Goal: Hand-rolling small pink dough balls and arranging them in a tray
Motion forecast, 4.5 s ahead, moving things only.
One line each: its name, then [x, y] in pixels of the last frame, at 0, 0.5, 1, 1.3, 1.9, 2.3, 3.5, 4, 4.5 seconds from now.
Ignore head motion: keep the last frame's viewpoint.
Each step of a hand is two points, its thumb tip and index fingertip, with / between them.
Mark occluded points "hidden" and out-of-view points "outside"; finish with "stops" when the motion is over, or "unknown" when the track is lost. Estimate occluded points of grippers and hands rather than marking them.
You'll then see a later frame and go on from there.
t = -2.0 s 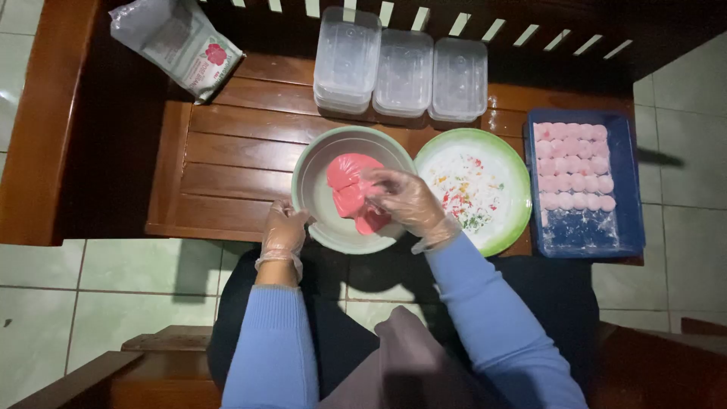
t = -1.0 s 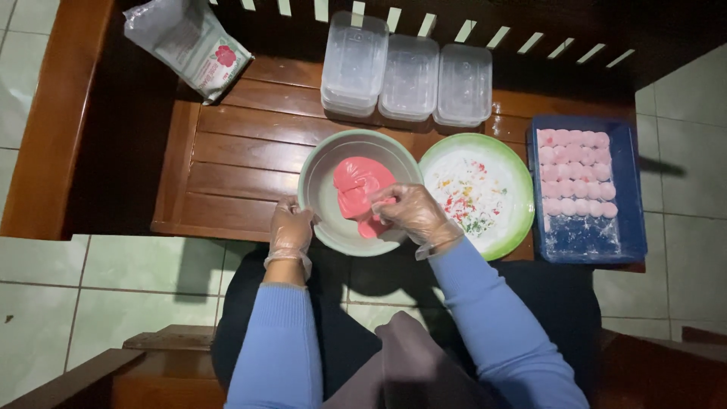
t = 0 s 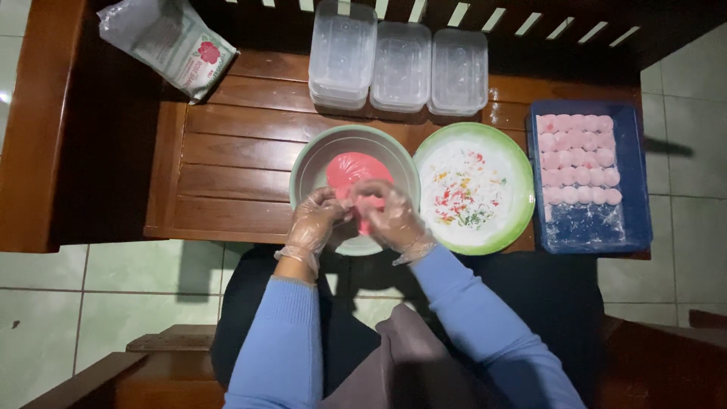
small piece of pink dough: [350, 200] [345, 197] [345, 203] [347, 201] [344, 198] [332, 197] [345, 205] [337, 199] [345, 208]
left hand: [351, 207]/[343, 191] [348, 196]/[343, 189] [347, 209]/[349, 209] [344, 210]/[346, 201] [348, 205]/[346, 203] [344, 205]/[341, 202] [363, 217]/[352, 208] [349, 200]/[347, 201] [354, 214]/[352, 210]
right hand: [354, 205]/[347, 190] [349, 204]/[353, 194] [354, 208]/[354, 178] [363, 206]/[360, 201] [344, 214]/[351, 195] [344, 218]/[341, 199] [351, 209]/[350, 203] [350, 217]/[349, 209] [345, 215]/[350, 206]

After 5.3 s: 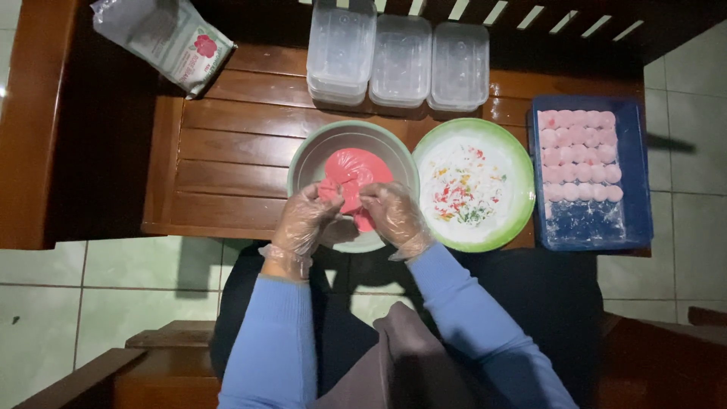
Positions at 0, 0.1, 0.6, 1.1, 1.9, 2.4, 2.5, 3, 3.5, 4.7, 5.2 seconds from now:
small piece of pink dough: [340, 194] [347, 191] [428, 232] [489, 289] [480, 264] [453, 267] [475, 276] [467, 265] [465, 279] [456, 255] [441, 247]
left hand: [345, 196]/[338, 189] [344, 195]/[340, 183] [395, 223]/[403, 209] [485, 293]/[479, 262] [475, 267]/[467, 240] [448, 259]/[452, 254] [469, 270]/[479, 263] [458, 261]/[448, 244] [463, 277]/[464, 265] [429, 251]/[428, 254] [439, 254]/[436, 235]
right hand: [361, 198]/[359, 194] [367, 195]/[359, 184] [432, 239]/[440, 224] [492, 316]/[496, 286] [488, 286]/[495, 275] [451, 300]/[453, 257] [461, 294]/[465, 264] [468, 284]/[475, 256] [468, 302]/[466, 268] [491, 244]/[492, 229] [514, 266]/[507, 248]

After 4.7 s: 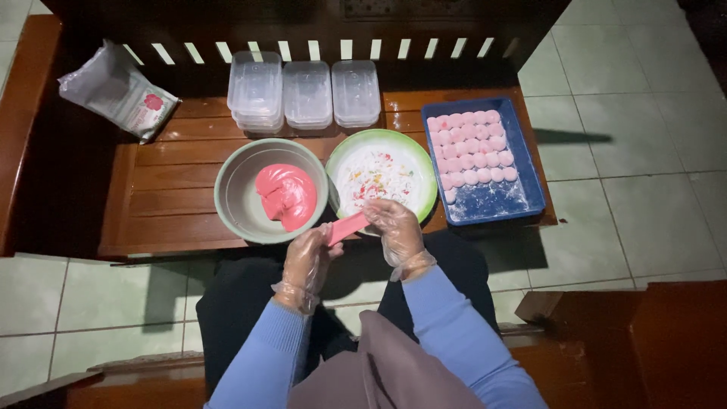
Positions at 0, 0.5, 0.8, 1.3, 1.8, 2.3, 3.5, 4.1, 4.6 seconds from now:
small piece of pink dough: [346, 227] [332, 221] [337, 222] [341, 230] [339, 227] [336, 224] [329, 222] [343, 227] [341, 238]
left hand: [326, 228]/[328, 231] [329, 226]/[329, 214] [339, 229]/[340, 218] [343, 231]/[336, 219] [337, 231]/[331, 219] [338, 228]/[333, 222] [334, 223]/[330, 216] [343, 235]/[337, 223] [348, 237]/[343, 229]
right hand: [367, 210]/[370, 200] [363, 212]/[360, 201] [339, 224]/[345, 220] [347, 228]/[345, 210] [347, 227]/[341, 212] [341, 227]/[342, 214] [371, 207]/[372, 193] [345, 223]/[346, 212] [333, 234]/[332, 223]

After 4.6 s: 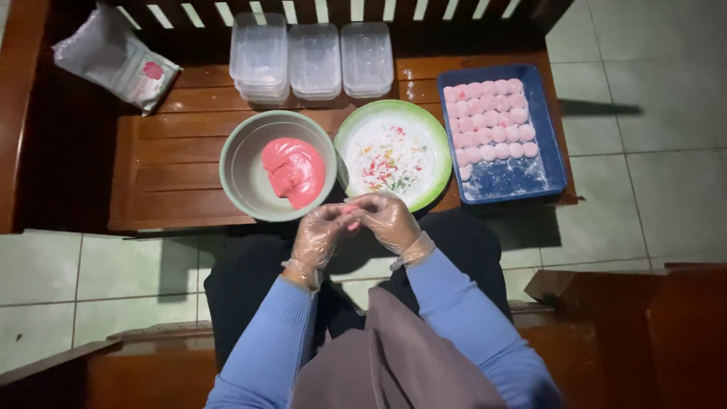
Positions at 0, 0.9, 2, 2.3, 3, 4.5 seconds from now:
small piece of pink dough: [351, 216] [351, 199] [335, 199] [353, 203] [350, 201] [341, 199]
left hand: [358, 215]/[352, 206] [324, 198]/[325, 198] [334, 210]/[327, 202] [353, 213]/[345, 201] [343, 205]/[341, 201] [347, 208]/[343, 200]
right hand: [342, 213]/[342, 201] [379, 184]/[378, 178] [368, 183]/[362, 171] [344, 209]/[348, 199] [355, 202]/[361, 188] [352, 196]/[352, 191]

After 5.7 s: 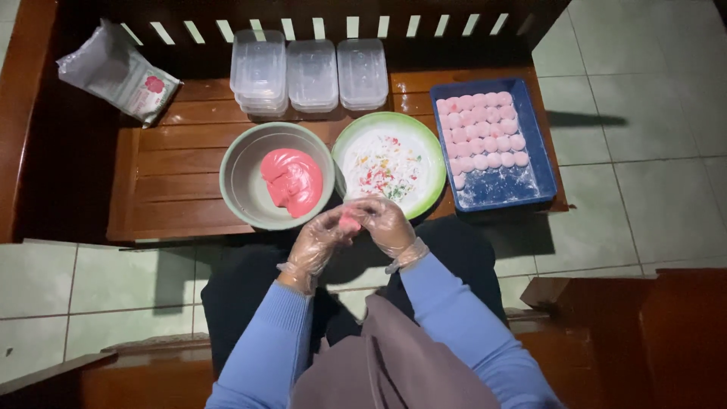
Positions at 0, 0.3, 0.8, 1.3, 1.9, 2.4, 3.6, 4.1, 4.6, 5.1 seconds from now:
small piece of pink dough: [349, 222] [345, 218] [347, 218] [343, 215] [345, 207] [353, 213] [348, 212] [344, 218] [346, 214] [350, 207]
left hand: [353, 225]/[348, 208] [344, 225]/[340, 213] [345, 219]/[340, 213] [355, 218]/[346, 205] [324, 206]/[323, 206] [325, 202]/[335, 206] [350, 222]/[347, 210] [351, 221]/[339, 211] [350, 213]/[345, 204] [330, 207]/[330, 204]
right hand: [348, 211]/[349, 203] [338, 232]/[339, 204] [354, 216]/[342, 212] [336, 216]/[334, 211] [367, 196]/[370, 188] [367, 194]/[376, 195] [346, 224]/[346, 207] [345, 222]/[339, 208] [349, 213]/[348, 204] [366, 199]/[365, 190]

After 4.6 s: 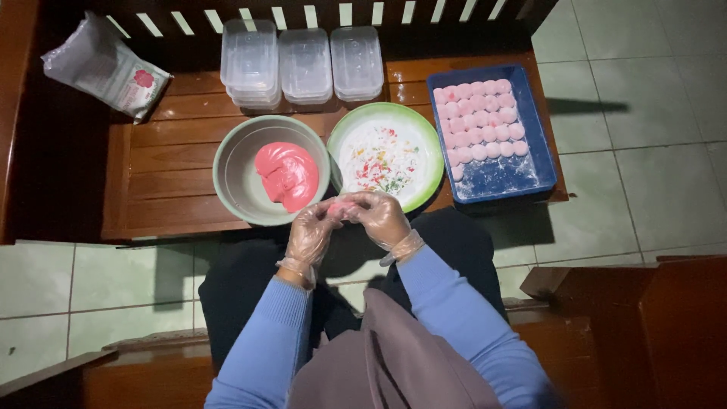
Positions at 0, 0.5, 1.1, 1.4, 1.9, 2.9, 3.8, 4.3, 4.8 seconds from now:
small piece of pink dough: [341, 208] [345, 201] [345, 195] [346, 193] [346, 195] [346, 199] [330, 209] [337, 203] [346, 210]
left hand: [346, 207]/[340, 198] [325, 201]/[325, 198] [310, 202]/[312, 198] [303, 203]/[302, 202] [328, 218]/[336, 211] [328, 208]/[330, 205] [331, 214]/[334, 213] [348, 213]/[343, 205] [344, 213]/[342, 202]
right hand: [344, 207]/[343, 197] [362, 192]/[360, 183] [379, 180]/[379, 168] [386, 175]/[392, 167] [335, 215]/[339, 208] [365, 190]/[366, 189] [339, 216]/[335, 207] [338, 209]/[342, 197] [344, 214]/[349, 196]

